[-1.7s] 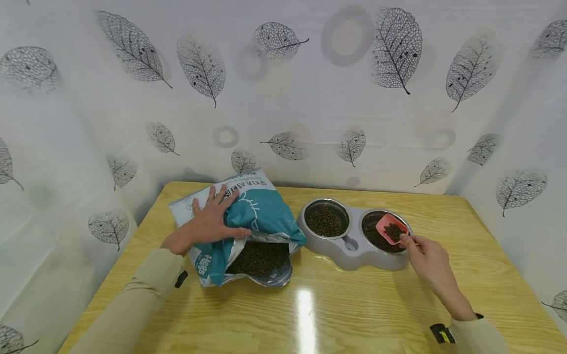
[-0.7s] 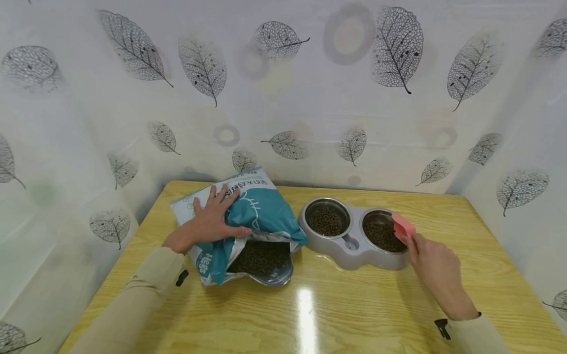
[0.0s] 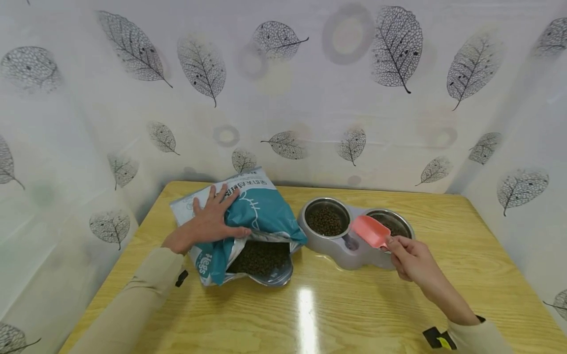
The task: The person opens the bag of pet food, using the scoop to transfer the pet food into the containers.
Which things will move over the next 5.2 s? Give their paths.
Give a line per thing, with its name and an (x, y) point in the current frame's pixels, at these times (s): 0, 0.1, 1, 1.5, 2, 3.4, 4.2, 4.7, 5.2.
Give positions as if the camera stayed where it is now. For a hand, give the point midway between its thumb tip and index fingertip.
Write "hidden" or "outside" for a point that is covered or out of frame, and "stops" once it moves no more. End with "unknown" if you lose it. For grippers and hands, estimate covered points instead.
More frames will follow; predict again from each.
pink plastic scoop: (372, 232) (359, 237) (283, 272) (271, 267) (269, 269) (289, 252) (377, 229) (399, 226) (395, 226)
right hand: (387, 248) (376, 253) (294, 279) (281, 275) (279, 276) (307, 265) (387, 241) (409, 240) (406, 243)

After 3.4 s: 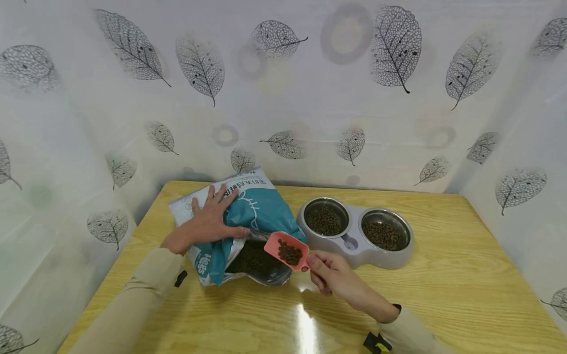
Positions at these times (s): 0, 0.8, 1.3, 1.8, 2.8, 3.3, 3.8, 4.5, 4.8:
pink plastic scoop: (288, 252) (376, 228) (398, 225) (394, 225) (371, 228) (310, 260) (284, 271) (269, 269) (267, 269)
right hand: (306, 265) (386, 241) (408, 240) (405, 243) (384, 242) (329, 271) (296, 279) (278, 277) (276, 279)

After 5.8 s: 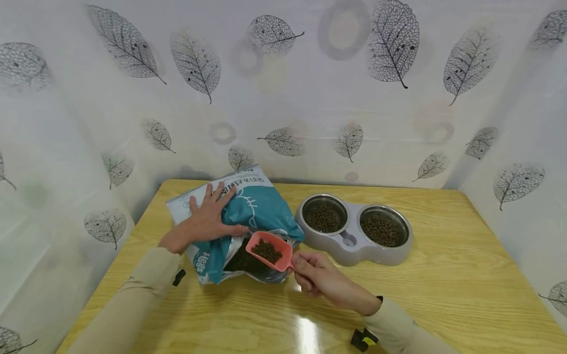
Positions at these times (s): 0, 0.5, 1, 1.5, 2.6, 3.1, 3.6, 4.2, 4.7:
pink plastic scoop: (270, 252) (296, 239) (347, 224) (389, 223) (403, 220) (351, 235) (296, 264) (277, 270) (264, 266)
right hand: (291, 268) (314, 254) (362, 240) (399, 234) (410, 236) (367, 248) (314, 274) (288, 278) (275, 276)

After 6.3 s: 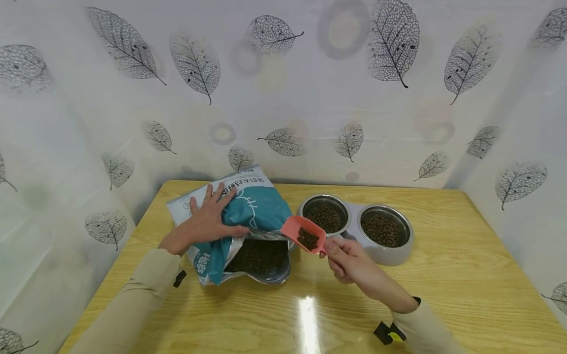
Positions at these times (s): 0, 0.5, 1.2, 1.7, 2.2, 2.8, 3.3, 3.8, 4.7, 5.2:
pink plastic scoop: (305, 235) (364, 225) (398, 225) (400, 223) (332, 250) (279, 267) (270, 264) (275, 262) (281, 247) (333, 224)
right hand: (325, 252) (376, 239) (406, 242) (409, 240) (351, 262) (290, 277) (279, 274) (287, 270) (301, 261) (348, 240)

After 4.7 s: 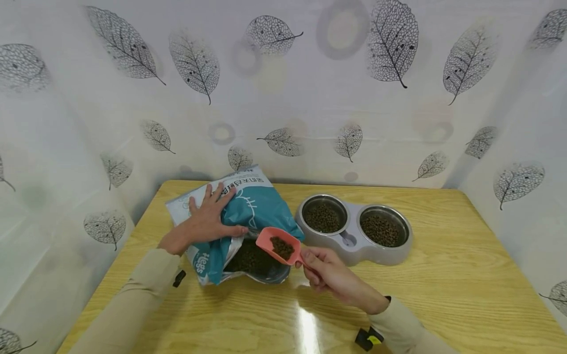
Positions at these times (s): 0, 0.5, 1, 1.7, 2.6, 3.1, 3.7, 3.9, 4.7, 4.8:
pink plastic scoop: (280, 247) (332, 224) (392, 224) (395, 224) (318, 253) (280, 273) (263, 266) (264, 264) (267, 260) (267, 257)
right hand: (301, 260) (347, 239) (402, 235) (406, 242) (336, 266) (292, 280) (275, 278) (278, 276) (282, 273) (285, 271)

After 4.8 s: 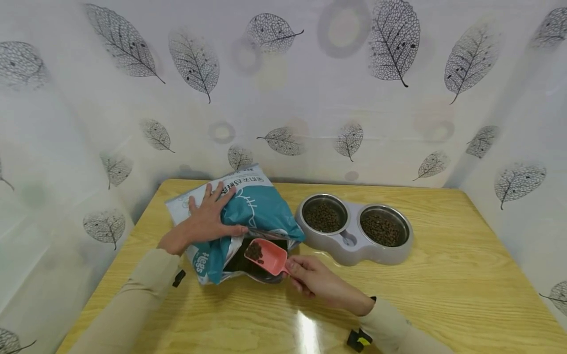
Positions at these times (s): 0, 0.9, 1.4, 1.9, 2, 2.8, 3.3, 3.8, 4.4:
pink plastic scoop: (268, 257) (300, 239) (369, 222) (398, 223) (391, 226) (377, 225) (325, 254) (288, 268) (268, 266)
right hand: (285, 271) (318, 254) (380, 236) (408, 236) (404, 237) (390, 239) (345, 265) (306, 278) (277, 275)

